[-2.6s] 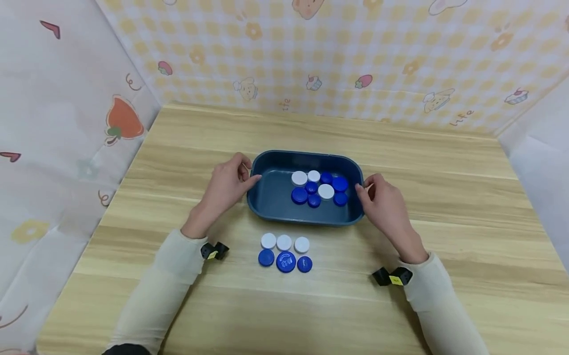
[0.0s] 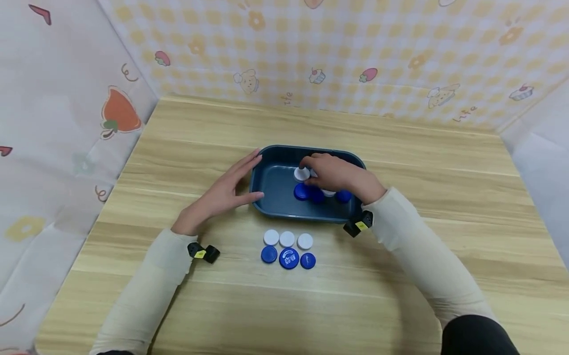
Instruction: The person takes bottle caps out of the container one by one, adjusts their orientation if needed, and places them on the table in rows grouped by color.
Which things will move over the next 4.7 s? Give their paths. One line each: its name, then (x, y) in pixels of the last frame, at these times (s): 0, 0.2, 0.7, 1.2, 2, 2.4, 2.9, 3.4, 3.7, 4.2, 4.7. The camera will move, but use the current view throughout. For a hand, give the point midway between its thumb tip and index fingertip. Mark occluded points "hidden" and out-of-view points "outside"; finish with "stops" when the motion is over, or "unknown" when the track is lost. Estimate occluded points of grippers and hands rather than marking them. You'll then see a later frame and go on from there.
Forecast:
large white bottle cap: (301, 174) (302, 174) (299, 176) (298, 177) (297, 175) (321, 183) (341, 231) (333, 250) (331, 248) (327, 246) (325, 244)
right hand: (299, 175) (300, 175) (293, 175) (292, 179) (292, 177) (317, 186) (336, 234) (329, 253) (326, 251) (322, 248) (320, 247)

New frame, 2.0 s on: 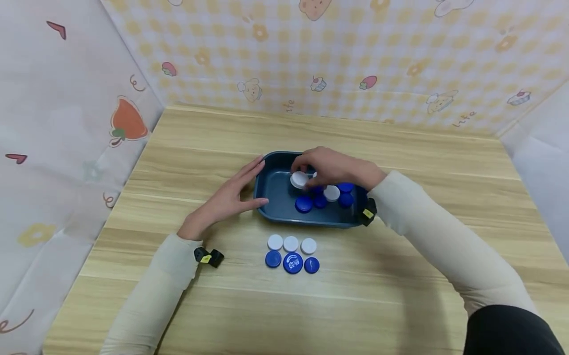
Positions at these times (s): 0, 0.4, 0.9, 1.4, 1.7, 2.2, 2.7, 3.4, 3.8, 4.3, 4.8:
large white bottle cap: (300, 179) (323, 187) (344, 233) (336, 253) (334, 251) (330, 249) stops
right hand: (295, 182) (319, 190) (339, 236) (331, 256) (329, 254) (325, 251) (323, 250) (308, 203) (300, 198) (299, 204) (298, 205)

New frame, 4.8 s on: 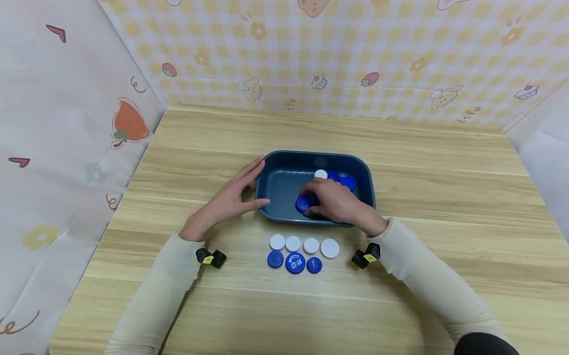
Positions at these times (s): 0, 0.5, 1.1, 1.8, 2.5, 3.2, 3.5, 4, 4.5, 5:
large blue bottle cap: (304, 204) (304, 205) (311, 196) (341, 218) (339, 270) (337, 274) (336, 270) stops
right hand: (299, 204) (298, 206) (306, 199) (337, 222) (334, 275) (332, 278) (331, 275) (329, 272) (335, 231) (321, 174)

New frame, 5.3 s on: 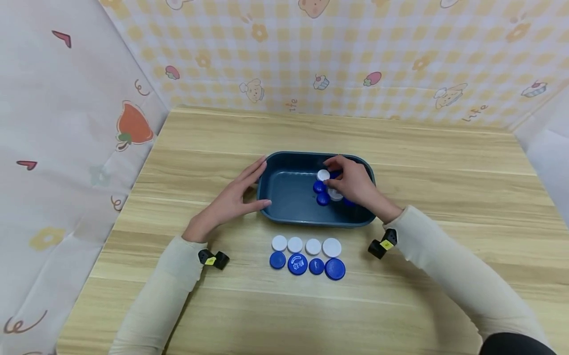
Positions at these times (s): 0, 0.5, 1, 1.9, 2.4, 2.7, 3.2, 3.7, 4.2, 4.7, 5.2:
small white bottle cap: (323, 175) (321, 177) (319, 178) (322, 178) (336, 194) (348, 216) (359, 249) (353, 248) stops
right hand: (322, 173) (320, 175) (314, 180) (319, 178) (334, 195) (345, 218) (355, 250) (348, 250) (346, 250) (347, 254) (326, 201)

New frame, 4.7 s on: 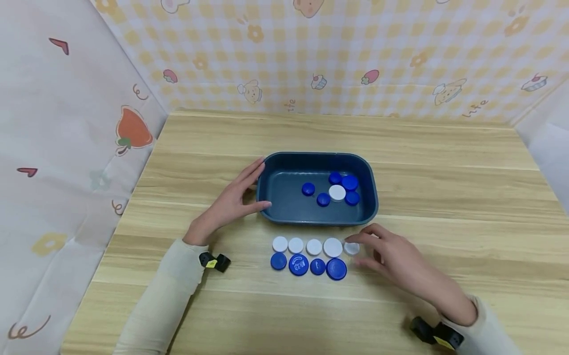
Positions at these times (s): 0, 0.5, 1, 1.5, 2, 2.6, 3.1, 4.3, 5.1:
small blue bottle cap: (308, 189) (308, 189) (308, 189) (307, 189) (306, 189) (320, 188) (347, 219) (359, 272) (357, 269)
right hand: (347, 253) (325, 201) (303, 185) (299, 186) (299, 190) (315, 189) (342, 224) (355, 274) (354, 272)

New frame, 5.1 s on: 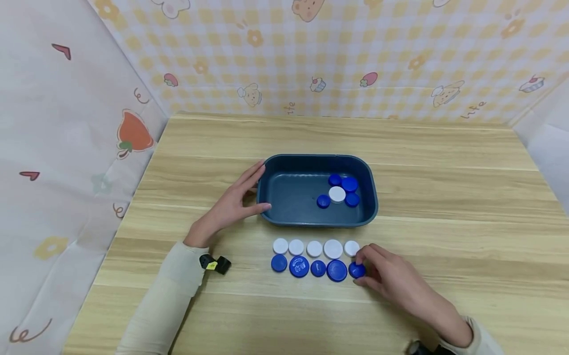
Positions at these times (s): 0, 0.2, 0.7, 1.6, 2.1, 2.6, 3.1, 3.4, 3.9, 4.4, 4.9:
small blue bottle cap: (323, 201) (323, 201) (323, 201) (323, 201) (323, 201) (323, 199) (337, 200) (358, 216) (374, 248) (378, 269) (376, 271)
right hand: (354, 274) (355, 273) (362, 257) (318, 199) (315, 195) (316, 200) (332, 205) (353, 219) (369, 253) (370, 273) (368, 274)

